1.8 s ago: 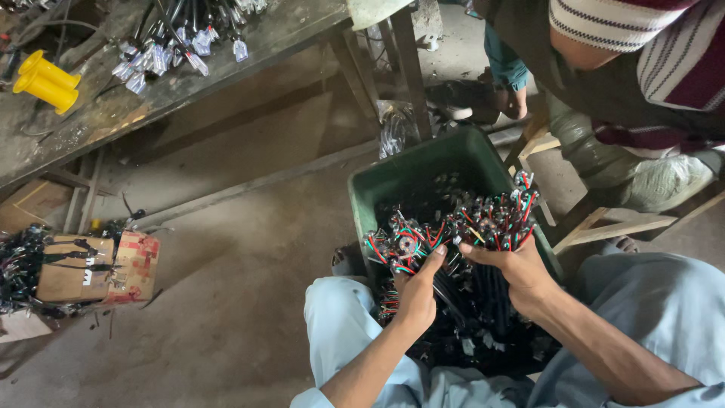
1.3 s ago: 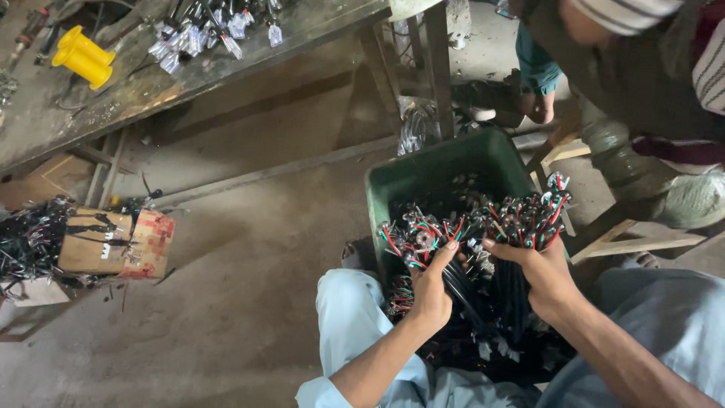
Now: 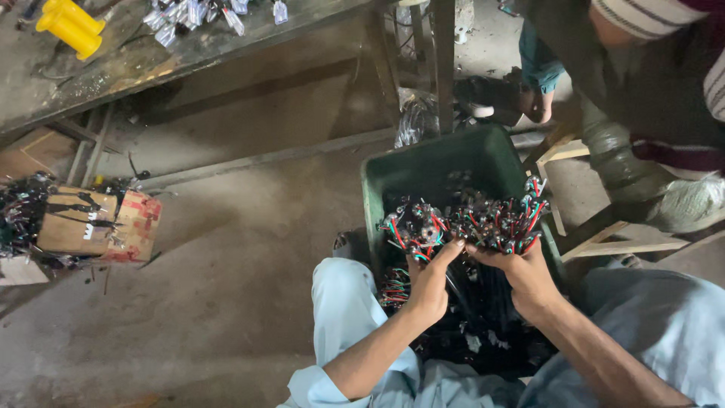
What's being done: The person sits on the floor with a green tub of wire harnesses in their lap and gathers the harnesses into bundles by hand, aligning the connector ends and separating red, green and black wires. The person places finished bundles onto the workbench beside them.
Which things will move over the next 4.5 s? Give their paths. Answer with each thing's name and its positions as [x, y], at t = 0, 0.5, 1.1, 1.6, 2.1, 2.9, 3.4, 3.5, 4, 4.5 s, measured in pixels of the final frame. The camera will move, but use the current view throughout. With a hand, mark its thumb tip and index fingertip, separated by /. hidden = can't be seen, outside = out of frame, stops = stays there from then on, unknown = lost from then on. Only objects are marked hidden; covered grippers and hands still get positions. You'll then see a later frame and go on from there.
large bundle of black wire harnesses: [501, 232] [504, 236] [509, 236] [511, 233] [507, 236] [512, 234] [513, 238] [513, 241] [530, 231] [511, 234]
small bundle of black wire harnesses: [425, 244] [426, 247] [405, 235] [428, 241] [419, 243] [420, 236] [429, 239] [427, 240] [433, 246] [398, 229]
left hand: [457, 245]/[439, 230] [456, 247]/[458, 237] [432, 229]/[427, 218] [463, 246]/[453, 229] [438, 241]/[440, 232] [448, 237]/[437, 220] [458, 246]/[459, 234] [459, 245]/[454, 237] [460, 259]/[452, 253] [419, 222]/[416, 220]
right hand: [474, 253]/[474, 228] [471, 253]/[477, 228] [483, 258]/[486, 232] [478, 249]/[486, 226] [471, 256]/[479, 233] [477, 250]/[485, 227] [469, 253]/[483, 229] [470, 254]/[486, 230] [483, 241]/[500, 221] [477, 253]/[488, 228]

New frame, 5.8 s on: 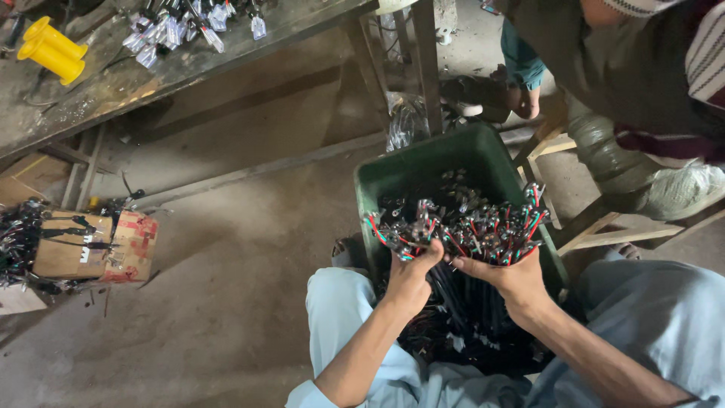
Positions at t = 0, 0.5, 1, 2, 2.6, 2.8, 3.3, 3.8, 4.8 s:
large bundle of black wire harnesses: [495, 240] [505, 235] [505, 235] [535, 216] [516, 229] [505, 230] [540, 233] [603, 204] outside
small bundle of black wire harnesses: [413, 243] [411, 241] [423, 244] [440, 239] [416, 245] [422, 244] [451, 251] [344, 219] [396, 187]
left hand: [440, 241]/[427, 226] [433, 237]/[430, 229] [456, 245]/[449, 233] [470, 243]/[458, 236] [440, 242]/[440, 242] [455, 247]/[448, 238] [478, 256]/[474, 242] [349, 195]/[348, 201] [408, 179]/[402, 180]
right hand: [456, 266]/[464, 237] [469, 248]/[483, 223] [464, 252]/[477, 227] [498, 226]/[507, 205] [478, 241]/[490, 217] [469, 248]/[481, 222] [495, 250]/[506, 223] [605, 210]/[598, 192] outside

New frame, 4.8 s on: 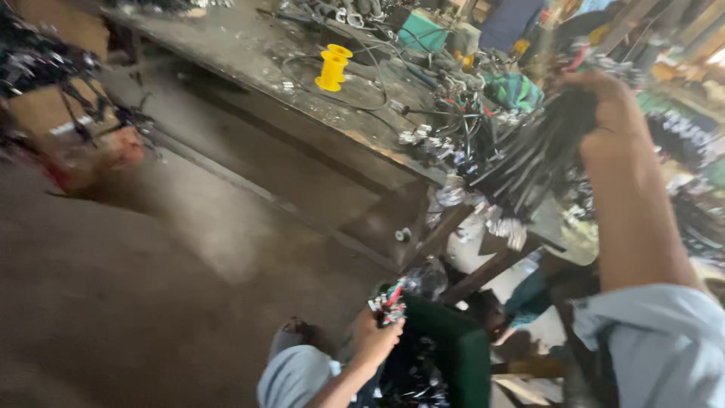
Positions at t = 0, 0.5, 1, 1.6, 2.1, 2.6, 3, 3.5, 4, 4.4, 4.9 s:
large bundle of black wire harnesses: [549, 138] [507, 104] [491, 114] [469, 129] [472, 133] [472, 133] [472, 133] hidden hidden hidden hidden
small bundle of black wire harnesses: [387, 315] [364, 316] [373, 315] [379, 304] [387, 308] [459, 378] [435, 378] [432, 394] outside outside outside
left hand: [402, 318]/[396, 314] [379, 320]/[373, 309] [389, 323]/[386, 311] [395, 310]/[391, 303] [405, 301]/[398, 303] [488, 386]/[485, 377] [455, 392]/[452, 386] [439, 398]/outside outside outside outside
right hand: [568, 71]/[564, 69] [500, 58]/[499, 54] [499, 80]/[494, 76] [461, 108]/[475, 95] [494, 369]/[495, 336] outside/[433, 400] outside/[438, 390] outside outside outside outside

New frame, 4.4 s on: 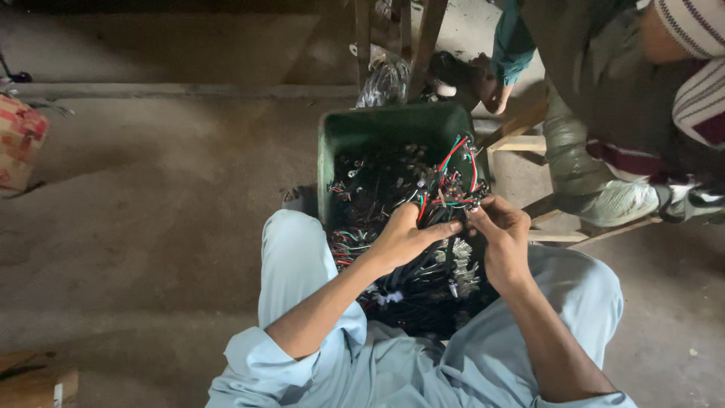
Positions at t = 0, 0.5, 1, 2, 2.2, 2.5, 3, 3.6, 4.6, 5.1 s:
small bundle of black wire harnesses: [439, 210] [438, 211] [422, 217] [424, 208] [422, 209] [417, 212] [446, 222] [423, 210] [443, 227] [437, 215]
thin bundle of black wire harnesses: hidden hidden hidden [477, 220] [467, 220] [459, 222] [520, 216] [469, 214] [497, 229] [512, 227]
left hand: [459, 228]/[458, 216] [455, 227]/[451, 217] [443, 208]/[446, 213] [447, 200]/[445, 208] [443, 206]/[443, 208] [438, 199]/[434, 212] [472, 234]/[466, 231] [447, 206]/[445, 208] [457, 219]/[466, 228] [457, 222]/[444, 228]
right hand: [472, 209]/[472, 211] [469, 216]/[475, 214] [457, 230]/[463, 227] [465, 215]/[461, 223] [459, 220]/[448, 225] [439, 230]/[440, 228] [507, 201]/[506, 211] [447, 225]/[451, 228] [501, 213]/[486, 217] [522, 202]/[507, 217]

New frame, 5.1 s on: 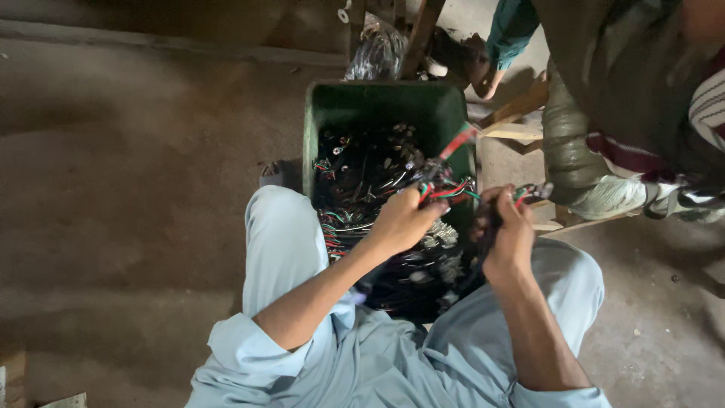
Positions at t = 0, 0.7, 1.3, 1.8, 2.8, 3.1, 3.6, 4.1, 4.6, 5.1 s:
small bundle of black wire harnesses: [425, 198] [424, 202] [409, 211] [412, 197] [409, 205] [427, 217] [417, 204] [385, 184] [411, 190] [411, 190]
thin bundle of black wire harnesses: [498, 213] [487, 207] [490, 221] [504, 212] [477, 218] [500, 214] [482, 206] [438, 221] [446, 222] [483, 215]
left hand: [444, 206]/[431, 211] [452, 204]/[444, 197] [434, 191]/[421, 211] [427, 191]/[417, 215] [456, 220]/[444, 210] [469, 258]/[461, 219] [458, 238]/[445, 215] [423, 192]/[421, 180] [432, 205]/[435, 190] [433, 206]/[434, 185]
right hand: [510, 189]/[494, 203] [478, 203]/[473, 208] [479, 205]/[477, 205] [503, 198]/[490, 208] [493, 196]/[461, 209] [533, 193]/[485, 202] [481, 203]/[458, 212] [433, 236]/[436, 224] [448, 239]/[444, 228] [449, 219]/[453, 221]

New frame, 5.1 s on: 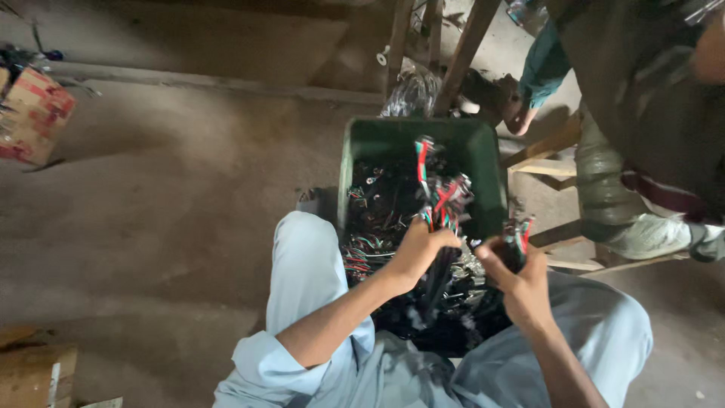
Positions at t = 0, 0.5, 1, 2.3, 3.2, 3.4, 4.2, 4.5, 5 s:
small bundle of black wire harnesses: [439, 221] [430, 222] [434, 225] [452, 241] [438, 231] [437, 228] [426, 233] [424, 235] [415, 227]
thin bundle of black wire harnesses: [513, 249] [510, 252] [497, 248] [498, 244] [489, 233] [491, 233] [487, 241] stops
left hand: [461, 238]/[463, 217] [448, 215]/[447, 217] [457, 223]/[455, 218] [486, 251]/[480, 242] [475, 240]/[469, 241] [466, 228]/[466, 235] [456, 232]/[459, 226] [456, 236]/[457, 228] [446, 222]/[446, 224]
right hand: [478, 251]/[483, 254] [498, 244]/[493, 256] [486, 250]/[484, 248] [477, 249]/[474, 248] [477, 242]/[471, 228] [488, 235]/[473, 237] [465, 247]/[466, 244] [459, 250]/[461, 237] [455, 249]/[459, 238]

